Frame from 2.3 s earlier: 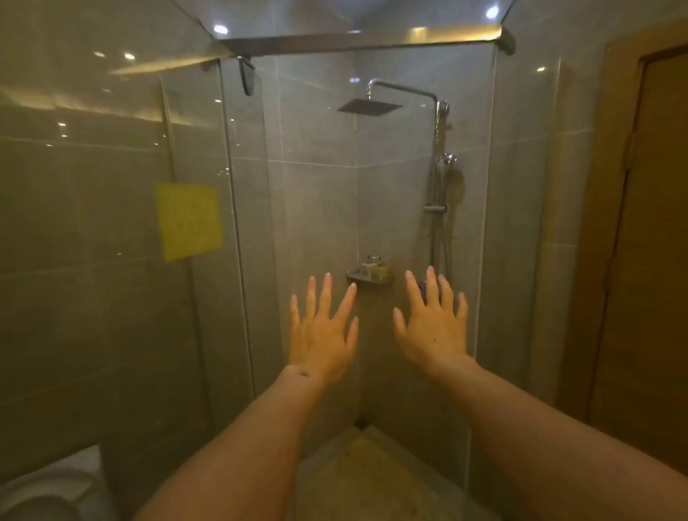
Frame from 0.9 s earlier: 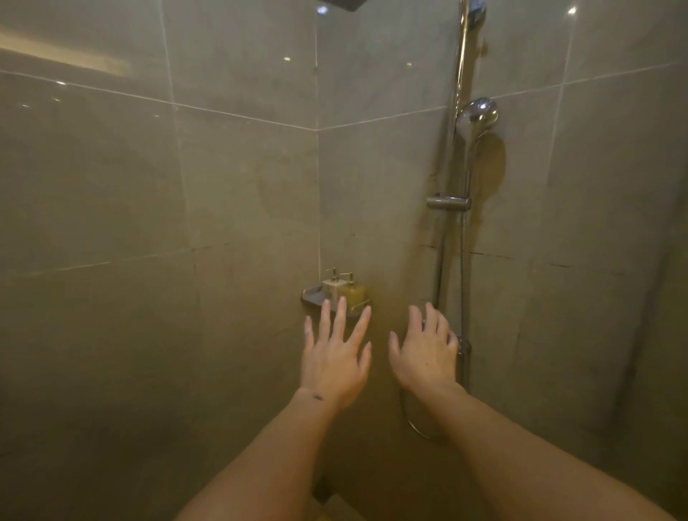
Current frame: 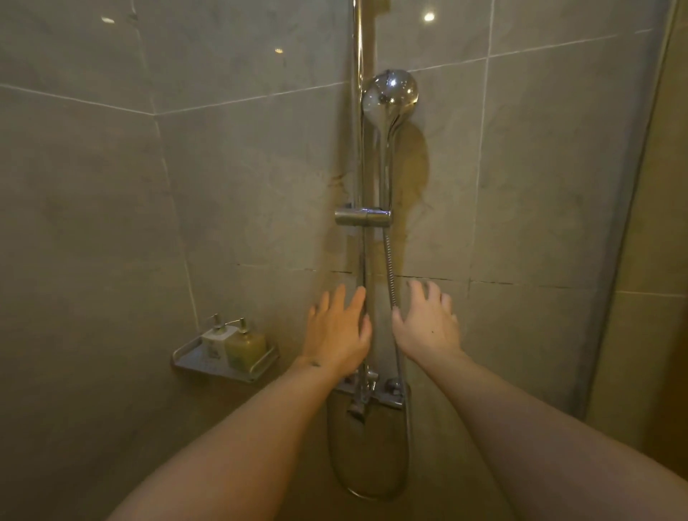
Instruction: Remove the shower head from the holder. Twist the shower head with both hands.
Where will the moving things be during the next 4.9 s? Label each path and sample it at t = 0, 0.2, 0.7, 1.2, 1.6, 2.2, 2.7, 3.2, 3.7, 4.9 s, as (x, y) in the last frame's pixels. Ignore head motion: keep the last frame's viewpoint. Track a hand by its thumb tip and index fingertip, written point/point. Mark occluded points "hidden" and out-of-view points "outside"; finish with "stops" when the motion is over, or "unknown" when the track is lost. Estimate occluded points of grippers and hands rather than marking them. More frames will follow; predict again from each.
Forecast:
chrome handheld shower head: (388, 127) (388, 127) (390, 129) (391, 130) (391, 129) (408, 123) (328, 308) (206, 440) (171, 477) (158, 458)
flexible metal shower hose: (406, 457) (406, 457) (406, 457) (406, 457) (406, 457) (399, 332) (387, 488) outside outside outside
left hand: (368, 314)/(360, 284) (373, 272)/(370, 238) (379, 252)/(368, 204) (382, 255)/(366, 207) (380, 257)/(368, 207) (378, 257)/(372, 212) (312, 337)/(340, 348) (228, 426)/(248, 428) (184, 457)/(198, 457) (201, 452)/(198, 482)
right hand: (396, 306)/(410, 281) (389, 254)/(405, 235) (378, 197)/(387, 194) (379, 199)/(385, 195) (379, 197)/(383, 196) (399, 193)/(402, 195) (336, 373)/(336, 364) (242, 504)/(245, 494) outside outside

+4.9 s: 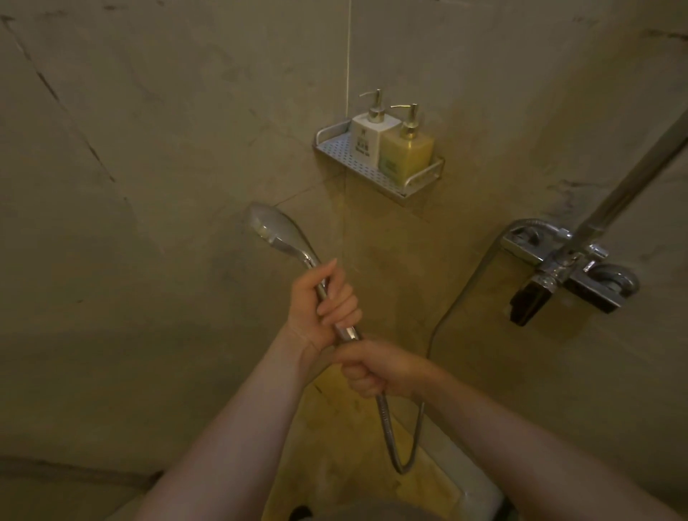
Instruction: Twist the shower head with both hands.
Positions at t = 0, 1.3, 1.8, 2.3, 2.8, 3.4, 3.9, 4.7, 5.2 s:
chrome handheld shower head: (306, 256) (329, 270) (338, 277) (335, 277) (336, 290) (335, 277) (331, 278) (344, 282) (342, 283)
flexible metal shower hose: (409, 464) (420, 449) (403, 452) (422, 454) (411, 456) (412, 462) (418, 443) (414, 457) (420, 443)
left hand: (349, 263)/(342, 293) (367, 274)/(351, 292) (362, 293)/(360, 298) (377, 278)/(354, 291) (356, 300)/(365, 301) (370, 273)/(358, 287) (357, 289)/(350, 297) (372, 273)/(373, 284) (373, 290)/(367, 298)
right hand: (327, 357)/(352, 355) (355, 367)/(389, 369) (372, 364)/(385, 373) (357, 376)/(384, 377) (376, 371)/(387, 387) (362, 373)/(395, 375) (373, 370)/(384, 373) (367, 376)/(401, 380) (385, 366)/(394, 374)

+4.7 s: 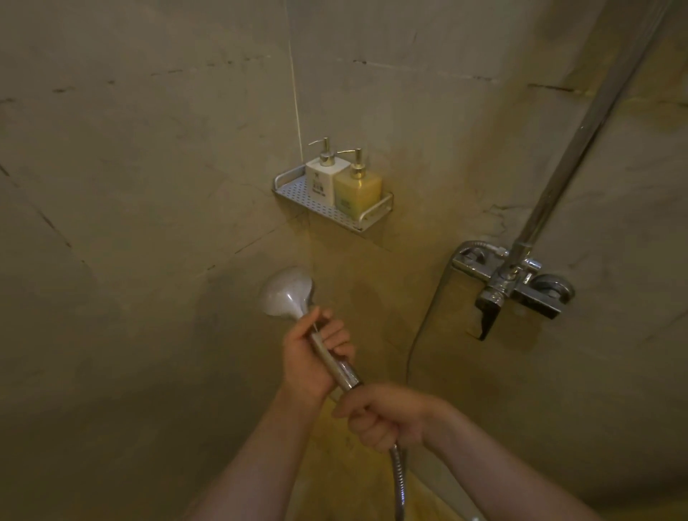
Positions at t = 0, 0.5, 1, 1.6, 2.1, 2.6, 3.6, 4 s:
chrome handheld shower head: (305, 320) (307, 320) (300, 330) (317, 309) (303, 326) (314, 318) (304, 305) (301, 312)
flexible metal shower hose: (400, 489) (405, 475) (402, 491) (399, 487) (414, 421) (385, 474) (395, 482) (397, 407)
left hand: (332, 308)/(333, 319) (338, 323)/(332, 332) (340, 331)/(333, 333) (347, 302)/(336, 332) (336, 331)/(328, 331) (340, 324)/(339, 328) (337, 300)/(323, 321) (308, 316)/(309, 320)
right hand: (338, 411)/(368, 410) (357, 397)/(366, 404) (338, 386)/(339, 404) (337, 410)/(370, 412) (332, 393)/(334, 417) (341, 388)/(345, 399) (340, 393)/(350, 398) (330, 380)/(329, 400)

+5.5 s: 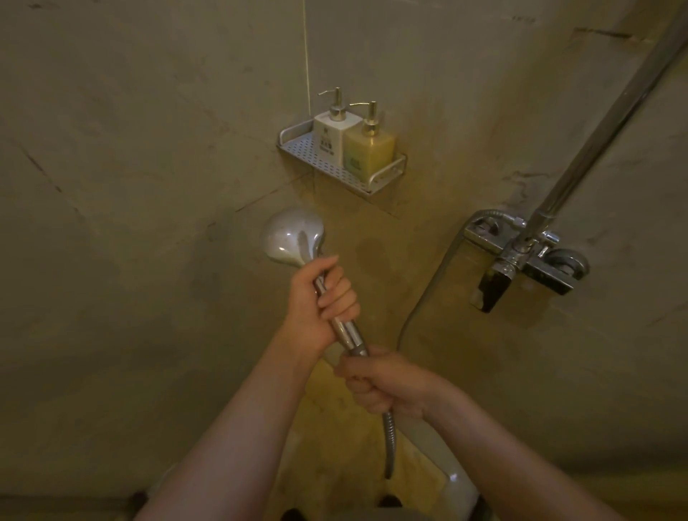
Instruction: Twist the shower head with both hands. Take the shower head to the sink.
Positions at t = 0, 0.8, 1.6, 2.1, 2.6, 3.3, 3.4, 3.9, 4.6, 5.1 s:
chrome handheld shower head: (312, 266) (321, 239) (323, 227) (318, 228) (332, 230) (309, 229) (296, 227) (377, 175) outside outside
flexible metal shower hose: (389, 464) (373, 437) (396, 410) (380, 435) (406, 408) (394, 451) (401, 442) (442, 414) outside outside
left hand: (343, 261)/(327, 289) (358, 242)/(341, 262) (368, 236)/(345, 250) (358, 238)/(339, 260) (367, 248)/(364, 261) (348, 229)/(327, 253) (333, 228)/(314, 249) (416, 201)/(391, 224) outside/(676, 69) outside
right hand: (338, 372)/(363, 366) (326, 362)/(323, 343) (339, 323)/(365, 339) (344, 323)/(358, 338) (359, 319)/(368, 332) (348, 352)/(379, 357) (357, 360)/(389, 363) (446, 280)/(465, 302) outside unknown

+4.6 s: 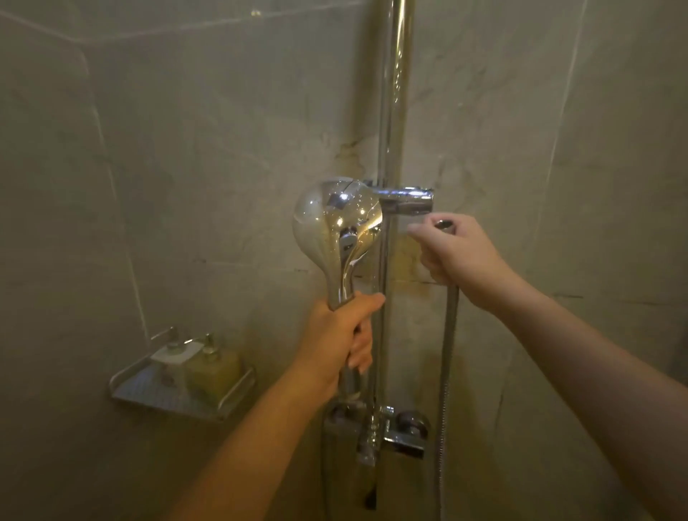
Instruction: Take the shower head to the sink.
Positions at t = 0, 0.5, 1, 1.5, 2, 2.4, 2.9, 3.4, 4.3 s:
chrome handheld shower head: (341, 281) (355, 251) (363, 249) (372, 262) (382, 271) (382, 305) outside hidden hidden
flexible metal shower hose: (443, 419) (449, 337) (437, 328) (433, 336) (437, 345) (419, 369) (419, 369) hidden hidden
left hand: (382, 299)/(364, 330) (394, 270)/(376, 298) (403, 271)/(380, 303) (407, 285)/(393, 313) (417, 288)/(406, 307) (417, 324)/(405, 350) outside unknown
right hand: (409, 228)/(443, 242) (421, 113)/(451, 122) (398, 127)/(399, 152) (399, 164)/(401, 183) (416, 175)/(395, 186) (436, 277)/(444, 265) outside unknown

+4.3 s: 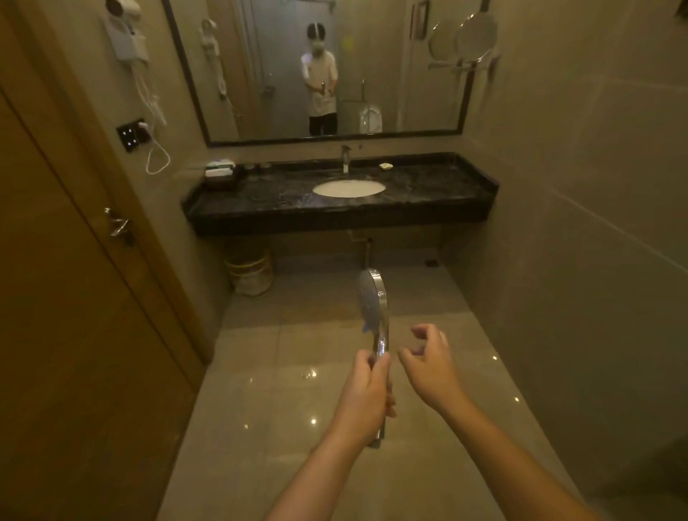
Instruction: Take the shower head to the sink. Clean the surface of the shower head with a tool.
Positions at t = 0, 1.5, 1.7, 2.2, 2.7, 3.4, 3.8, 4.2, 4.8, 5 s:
chrome handheld shower head: (382, 342) (294, 192) (291, 184) (292, 178) (262, 177) (258, 180) (270, 180) (283, 176) stops
thin dark toothbrush: hidden (280, 192) (280, 192) (280, 192) (280, 192) (282, 192) (288, 174) (292, 165) stops
left hand: (387, 356)/(386, 368) (305, 191)/(301, 197) (301, 187)/(297, 189) (300, 180)/(299, 181) (269, 179)/(266, 178) (264, 182)/(261, 181) (276, 182)/(274, 181) (287, 179)/(284, 178) (290, 180)/(289, 181) (289, 181)/(289, 181)
right hand: (403, 348)/(412, 328) (322, 190)/(324, 184) (317, 182)/(318, 178) (315, 176)/(317, 175) (285, 180)/(290, 182) (280, 189)/(284, 192) (288, 173)/(286, 176) (292, 165)/(290, 166) (291, 166)/(288, 162) (293, 170)/(286, 161)

